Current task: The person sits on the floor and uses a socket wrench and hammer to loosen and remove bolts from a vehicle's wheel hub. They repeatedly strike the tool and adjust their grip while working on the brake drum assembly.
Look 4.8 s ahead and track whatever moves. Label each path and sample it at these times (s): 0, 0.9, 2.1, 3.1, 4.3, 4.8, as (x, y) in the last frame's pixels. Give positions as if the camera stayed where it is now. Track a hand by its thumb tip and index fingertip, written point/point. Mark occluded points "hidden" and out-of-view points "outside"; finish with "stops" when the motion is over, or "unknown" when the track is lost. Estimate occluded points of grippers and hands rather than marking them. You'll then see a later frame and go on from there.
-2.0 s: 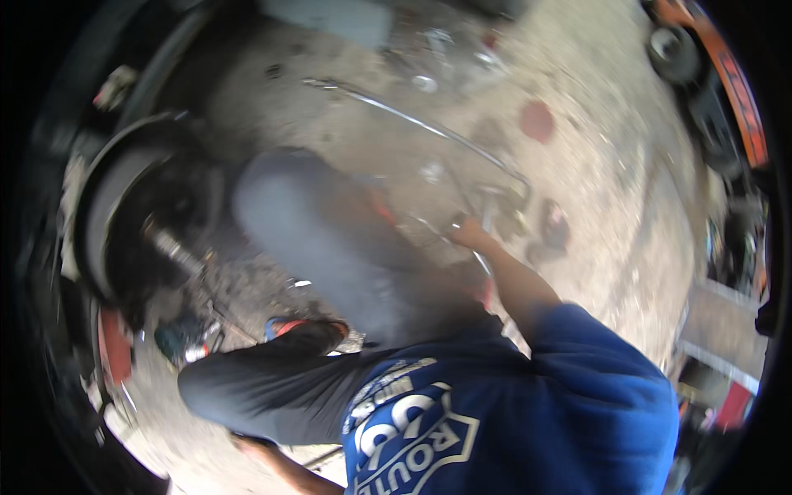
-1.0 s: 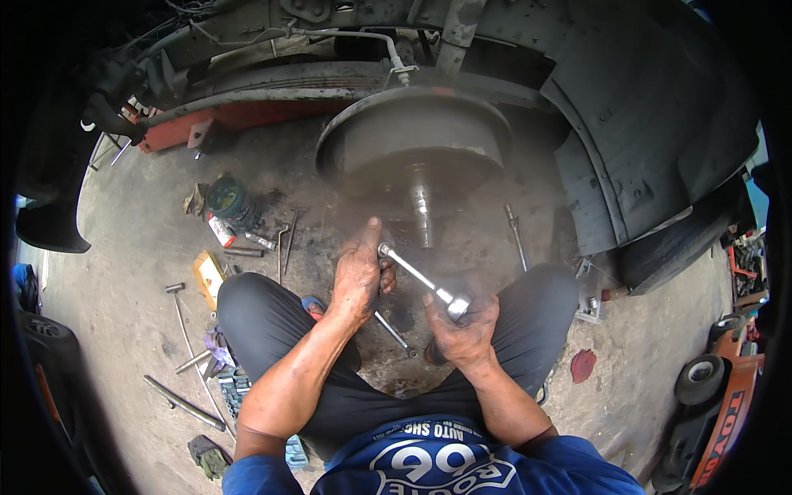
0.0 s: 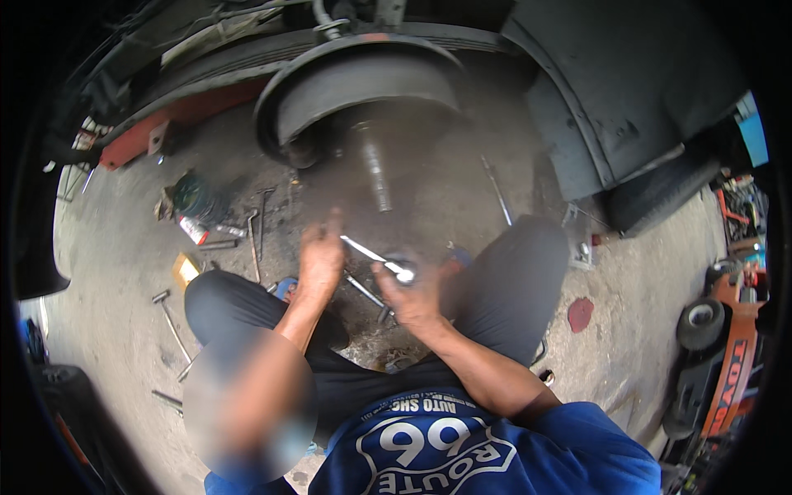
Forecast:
chrome ratchet wrench with extension and socket: (396, 269) (377, 255) (376, 224) (383, 220) (353, 219) (354, 219)
left hand: (338, 210)/(337, 230) (341, 185)/(338, 202) (334, 164)/(344, 168) (349, 155)/(351, 158) stops
right hand: (372, 267)/(380, 261) (367, 259)/(363, 243) (342, 227)/(346, 231) (363, 216)/(359, 213) (373, 213)/(351, 222) (374, 215)/(352, 223)

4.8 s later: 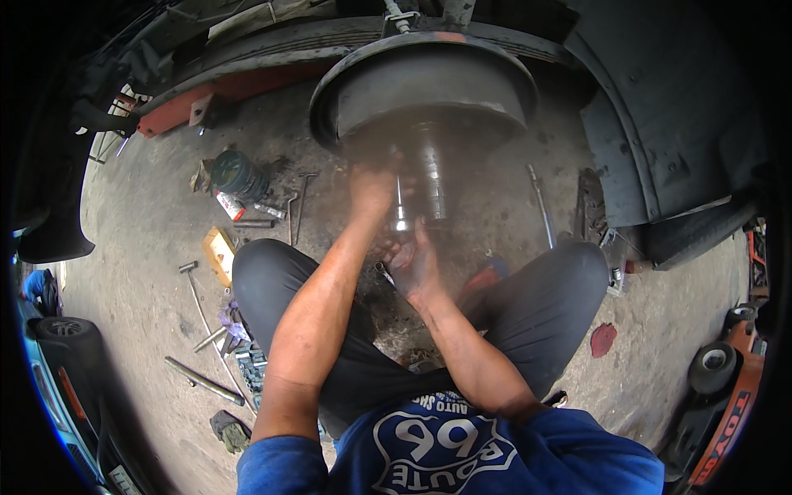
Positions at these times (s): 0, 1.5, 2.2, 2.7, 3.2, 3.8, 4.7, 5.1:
left hand: (402, 153)/(399, 156) (404, 153)/(401, 156) (398, 166)/(389, 153) (398, 169)/(389, 160) (381, 152)/(387, 160) (392, 151)/(394, 161) (392, 163)/(390, 159) (387, 177)/(394, 155)
right hand: (422, 216)/(399, 222) (443, 216)/(428, 230) (384, 217)/(397, 203) (386, 216)/(393, 210) (384, 221)/(396, 205) (380, 223)/(387, 208) (394, 221)/(402, 202) (373, 221)/(388, 199)

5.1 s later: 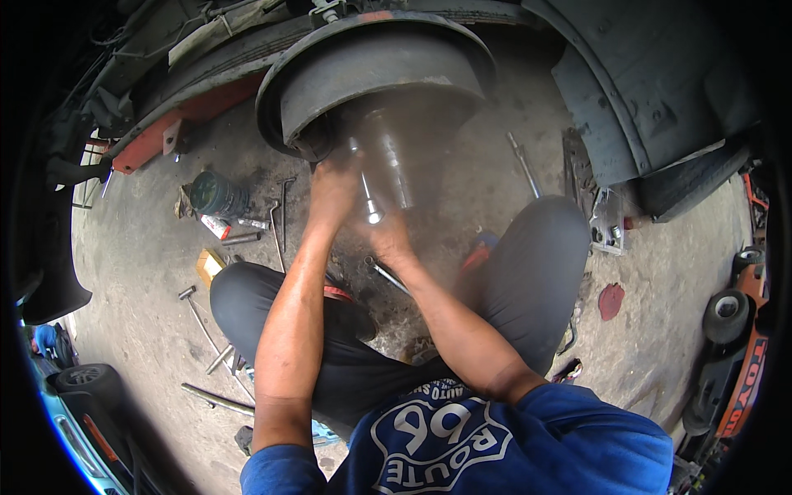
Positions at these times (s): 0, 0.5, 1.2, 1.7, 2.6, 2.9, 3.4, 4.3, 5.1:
chrome ratchet wrench with extension and socket: (372, 212) (392, 211) (391, 214) (383, 206) (386, 218) (395, 212) (410, 206) (407, 212) (415, 211)
left hand: (356, 172)/(359, 147) (379, 185)/(370, 203) (386, 188)/(366, 194) (360, 168)/(358, 185) (369, 188)/(354, 199) (380, 179)/(371, 189) (384, 170)/(385, 186) (368, 160)/(383, 184) (374, 175)/(378, 178)
right hand: (347, 219)/(359, 194) (450, 203)/(454, 191) (420, 215)/(426, 218) (443, 199)/(458, 193) (424, 191)/(434, 193) (427, 191)/(441, 211) (445, 181)/(458, 195) (457, 153)/(456, 172) (459, 159)/(475, 171)

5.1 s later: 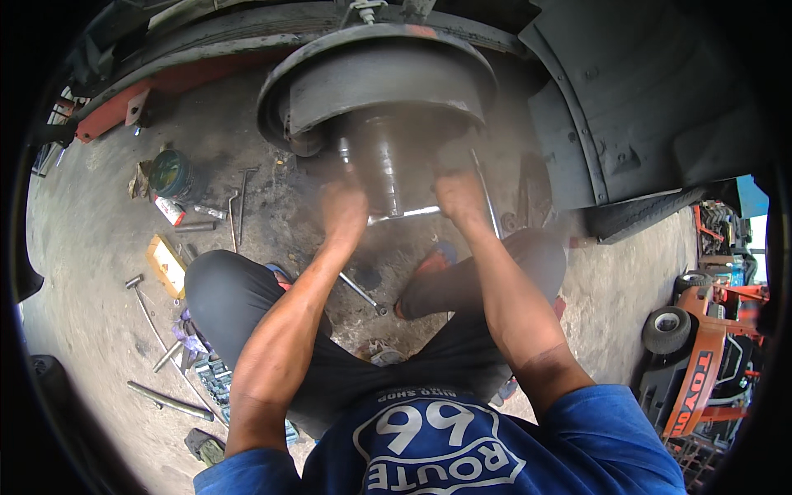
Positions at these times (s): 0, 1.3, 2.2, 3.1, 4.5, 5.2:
chrome ratchet wrench with extension and socket: (384, 217) (379, 225) (416, 180) (371, 151) (398, 115) (402, 145)
left hand: (352, 177)/(352, 180) (346, 191)/(340, 187) (388, 259)/(384, 242) (442, 42)/(416, 48) (416, 30)/(395, 39) (408, 39)/(387, 51)
right hand: (431, 171)/(442, 183) (362, 231)/(359, 236) (423, 182)/(431, 171) (378, 175)/(404, 148) (390, 147)/(399, 146) (407, 164)/(421, 152)

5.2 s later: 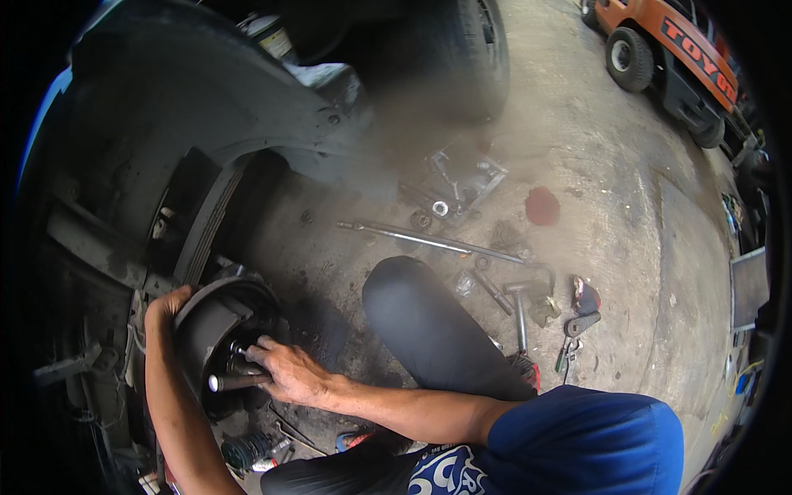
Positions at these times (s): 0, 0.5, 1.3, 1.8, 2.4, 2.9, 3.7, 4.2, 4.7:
chrome ratchet wrench with extension and socket: (241, 375) (290, 361) (243, 375) (224, 381) (219, 368) (278, 361) (283, 364) (287, 356) (294, 355)
left hand: (190, 300)/(199, 311) (196, 293)/(204, 305) (193, 294)/(199, 304) (184, 305)/(193, 320) (163, 316)/(170, 330) (188, 300)/(192, 309) (207, 290)/(214, 282) (217, 288)/(220, 283) (215, 284)/(216, 286)
right hand: (255, 378)/(255, 358) (264, 349)/(261, 364) (255, 375)/(256, 358) (247, 380)/(243, 374) (235, 375)/(236, 369) (255, 356)/(255, 368) (260, 367)/(265, 367) (264, 362)/(266, 362) (265, 350)/(266, 353)

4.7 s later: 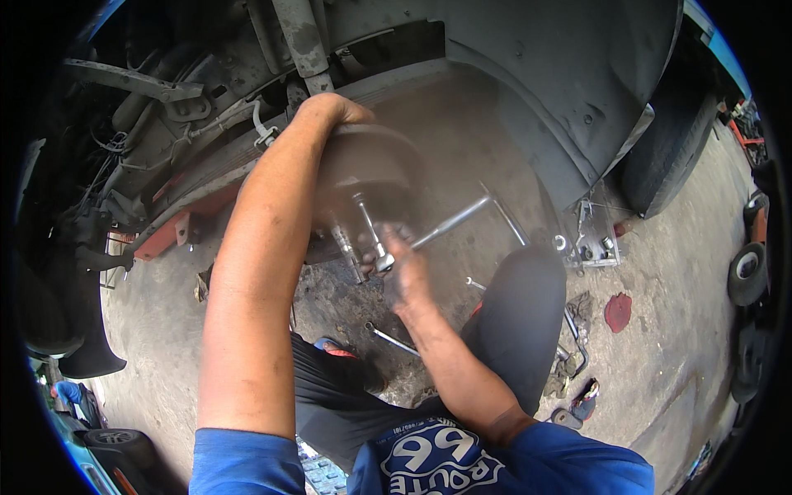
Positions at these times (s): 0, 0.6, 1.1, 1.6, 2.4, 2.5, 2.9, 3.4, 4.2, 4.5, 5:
chrome ratchet wrench with extension and socket: (403, 250) (371, 235) (396, 248) (408, 247) (377, 259) (392, 253) (428, 245) (413, 242) (422, 249) (406, 250) (428, 239)
left hand: (370, 134)/(362, 136) (355, 133)/(357, 133) (357, 218)/(370, 225) (389, 245)/(406, 244) (380, 226)/(405, 219) (377, 232)/(399, 230) (408, 226)/(411, 238) (385, 226)/(408, 229) (397, 228)/(410, 238) (376, 228)/(404, 234) (405, 229)/(399, 234)
right hand: (385, 224)/(376, 227) (362, 240)/(367, 222) (399, 204)/(406, 179) (495, 170)/(487, 164) (368, 194)/(353, 173) (412, 172)/(402, 150) (487, 210)/(478, 204) (472, 215)/(474, 193) (468, 254)/(473, 242) (464, 227)/(468, 218) (432, 265)/(436, 255)

